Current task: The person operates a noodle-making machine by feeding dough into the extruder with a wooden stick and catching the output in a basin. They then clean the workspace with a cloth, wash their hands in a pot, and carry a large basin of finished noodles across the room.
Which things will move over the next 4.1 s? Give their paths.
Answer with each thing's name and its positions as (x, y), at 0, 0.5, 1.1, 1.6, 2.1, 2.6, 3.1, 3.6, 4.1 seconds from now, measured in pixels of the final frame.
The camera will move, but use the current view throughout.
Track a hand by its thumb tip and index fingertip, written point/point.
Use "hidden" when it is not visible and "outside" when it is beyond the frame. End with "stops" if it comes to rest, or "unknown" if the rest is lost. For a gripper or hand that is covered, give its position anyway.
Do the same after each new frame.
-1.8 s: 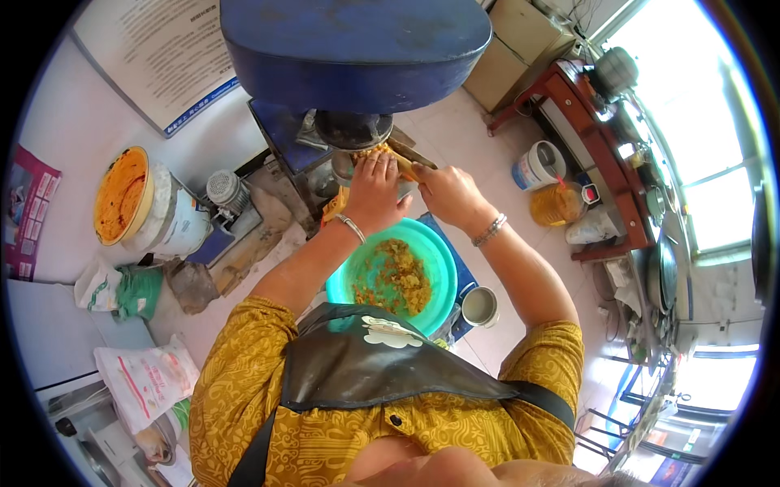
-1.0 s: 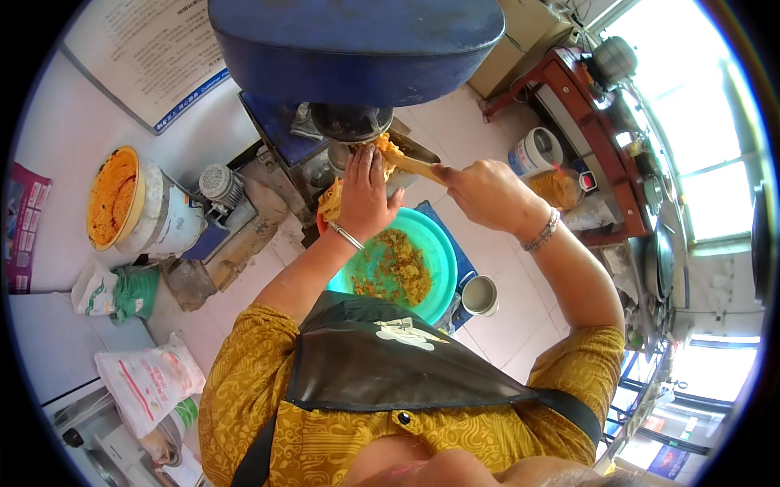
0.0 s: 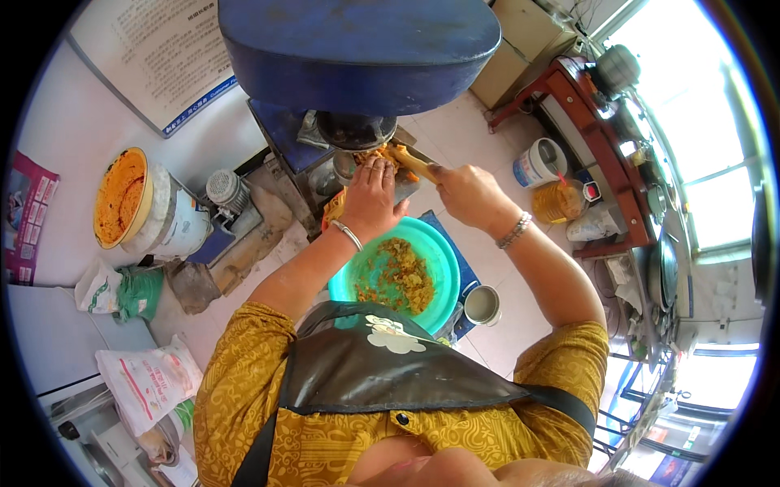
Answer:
wooden stick: (417, 166) (419, 165) (403, 170) (406, 173) (417, 155) (408, 162) (423, 182) (400, 169) (406, 170)
lump of yellow dough: (381, 157) (374, 154) (377, 160) (375, 159) (417, 154) (385, 157) (379, 149) (383, 149) (377, 154)
left hand: (404, 201)/(391, 163) (400, 210)/(385, 167) (403, 207)/(387, 167) (405, 224)/(389, 185) (425, 207)/(409, 173) (415, 209)/(398, 171) (395, 190)/(393, 165) (381, 173)/(358, 145) (385, 181)/(359, 150)
right hand: (449, 188)/(440, 173) (462, 189)/(449, 170) (436, 198)/(423, 179) (444, 195)/(432, 172) (445, 176)/(436, 154) (431, 178)/(424, 164) (459, 205)/(449, 186) (426, 195)/(417, 167) (428, 211)/(426, 182)

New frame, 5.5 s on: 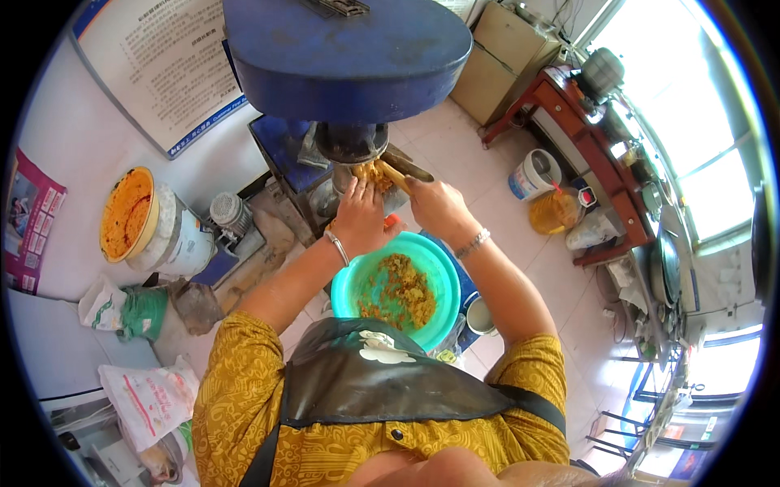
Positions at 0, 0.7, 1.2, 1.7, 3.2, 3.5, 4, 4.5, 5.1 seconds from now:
wooden stick: (394, 175) (388, 182) (388, 176) (453, 274) (444, 298) (441, 296) (370, 274) (369, 276) (382, 294)
lump of yellow dough: (414, 293) (414, 293) (414, 293) (414, 293) (402, 336) (374, 310) (370, 289) (366, 301) (358, 318)
left hand: (401, 225)/(376, 187) (400, 213)/(373, 183) (393, 209)/(371, 168) (380, 271)/(376, 260) (407, 335)/(407, 331) (376, 303)/(380, 310) (364, 279)/(374, 289) (364, 296)/(366, 298) (364, 310)/(369, 312)
right hand: (421, 198)/(415, 185) (417, 219)/(407, 193) (407, 209)/(406, 197) (457, 304)/(461, 302) (433, 320)/(441, 317) (436, 320)/(445, 316) (382, 299)/(378, 284) (378, 299)/(375, 291) (392, 321)/(389, 309)

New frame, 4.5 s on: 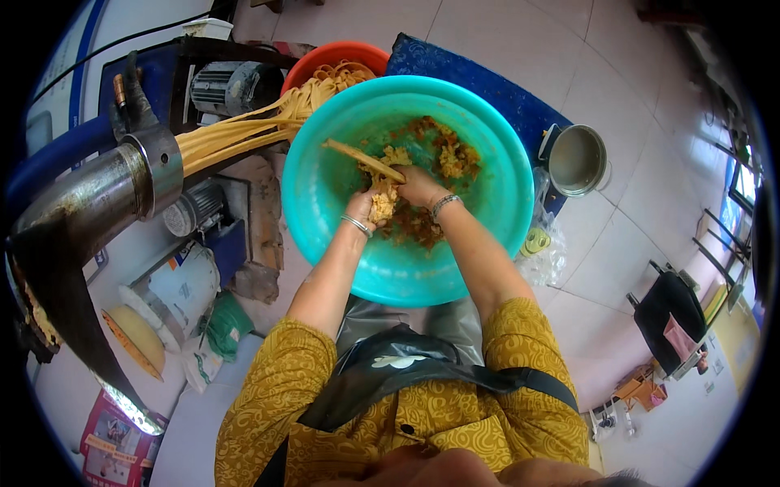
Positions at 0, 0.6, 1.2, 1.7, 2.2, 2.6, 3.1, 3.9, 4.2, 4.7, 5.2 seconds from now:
wooden stick: (366, 161) (392, 202) (116, 332) (98, 316) hidden hidden hidden hidden hidden (65, 327) (38, 335)
lump of yellow dough: (39, 317) (39, 317) (55, 339) (62, 325) (58, 312) hidden hidden hidden hidden hidden hidden
lump of yellow dough: (383, 201) (382, 248) (422, 204) (427, 222) (221, 371) (58, 252) (51, 304) (59, 274) (47, 349) (67, 256) (63, 291)
left hand: (380, 188)/(384, 186) (383, 232)/(393, 224) (419, 185)/(416, 186) (432, 210)/(439, 203) (186, 418)/(210, 350) (170, 238)/(87, 200) (161, 299)/(43, 233) (66, 240)/(101, 211) (24, 273)/(30, 269) (133, 266)/(79, 240) (166, 236)/(82, 217)
right hand: (399, 187)/(388, 174) (429, 239)/(417, 217) (350, 450)/(191, 416) (224, 413)/(122, 331) unknown

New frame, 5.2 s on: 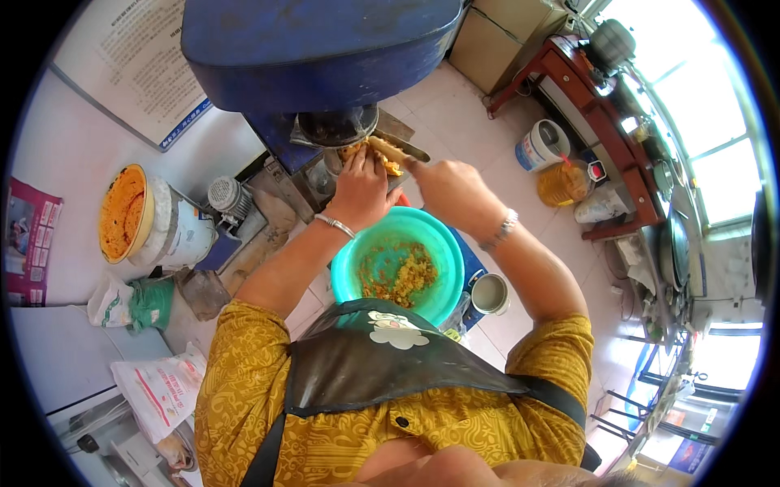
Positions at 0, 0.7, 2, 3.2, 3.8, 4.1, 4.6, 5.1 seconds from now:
wooden stick: (391, 152) (389, 157) (401, 174) (383, 158) (380, 162) (381, 160) (382, 157) (384, 153)
lump of yellow dough: (375, 156) (367, 156) (370, 153) (360, 148) (356, 156) (358, 155) (361, 152) (362, 150)
left hand: (398, 188)/(379, 153) (398, 185)/(387, 174) (386, 188)/(380, 163) (394, 198)/(371, 156) (360, 185)/(346, 157) (370, 189)/(350, 152) (381, 202)/(360, 159) (387, 197)/(368, 160)
right hand: (429, 186)/(414, 161) (417, 186)/(409, 167) (439, 198)/(425, 177) (400, 199)/(396, 162) (412, 199)/(399, 173) (411, 195)/(401, 170) (406, 199)/(397, 167) (413, 188)/(401, 162)

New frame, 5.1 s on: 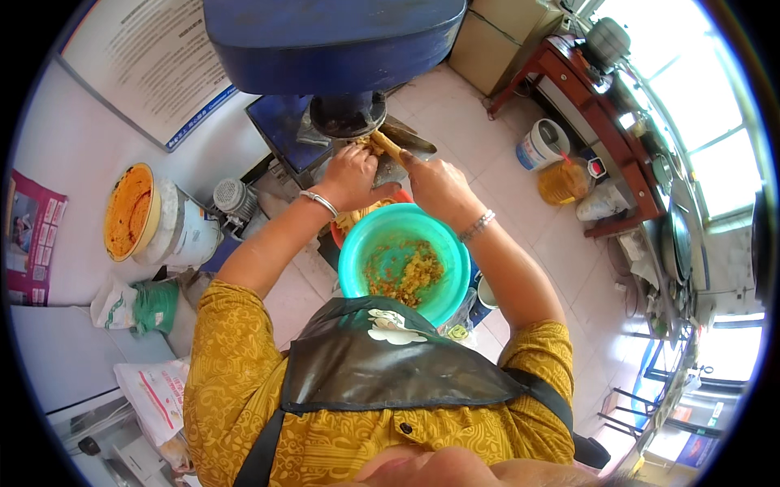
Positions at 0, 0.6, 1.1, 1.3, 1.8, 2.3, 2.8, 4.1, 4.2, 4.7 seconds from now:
wooden stick: (389, 146) (385, 155) (464, 227) (451, 268) (441, 275) (440, 278) (441, 276) (398, 157) (406, 156) (456, 155)
crumbly lump of yellow dough: (418, 272) (418, 272) (418, 272) (418, 272) (424, 282) (422, 291) (429, 292) (420, 243) (423, 235) (412, 141)
left hand: (393, 189)/(373, 155) (398, 193)/(366, 168) (404, 256)/(397, 255) (399, 276)/(388, 267) (409, 292)/(409, 283) (413, 308)/(396, 291) (427, 298)/(423, 299) (411, 218)/(434, 231) (407, 206)/(432, 219) (413, 154)/(399, 132)
right hand: (417, 178)/(405, 155) (420, 190)/(407, 168) (477, 262)/(478, 253) (454, 295)/(458, 289) (441, 299)/(447, 294) (439, 300)/(446, 294) (439, 298)/(446, 293) (432, 180)/(422, 159) (433, 171)/(425, 155) (483, 188)/(478, 169)

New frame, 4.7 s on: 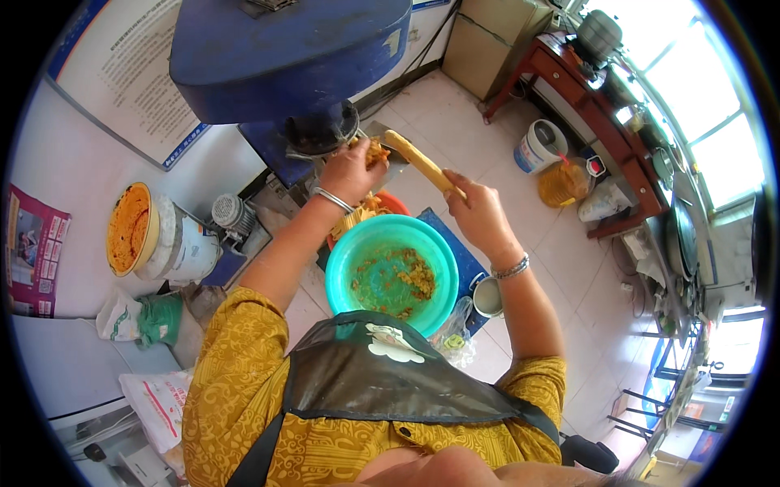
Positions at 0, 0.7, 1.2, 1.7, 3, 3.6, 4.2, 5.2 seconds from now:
wooden stick: (420, 162) (395, 169) (393, 155) (371, 159) (374, 153) (375, 149) (366, 160) (383, 163)
crumbly lump of yellow dough: (370, 151) (350, 154) (360, 158) (347, 159) (351, 163) (348, 166) (348, 165) (344, 158)
left hand: (384, 163)/(371, 143) (376, 176)/(363, 154) (366, 170)/(362, 157) (367, 176)/(364, 161) (374, 172)/(364, 168) (369, 177)/(362, 160) (371, 188)/(361, 168) (382, 196)/(372, 173)
right hand: (449, 193)/(446, 174) (429, 208)/(422, 180) (427, 175)/(420, 160) (397, 175)/(390, 163) (402, 162)/(396, 158) (409, 157)/(401, 151) (397, 174)/(393, 163) (408, 184)/(406, 171)

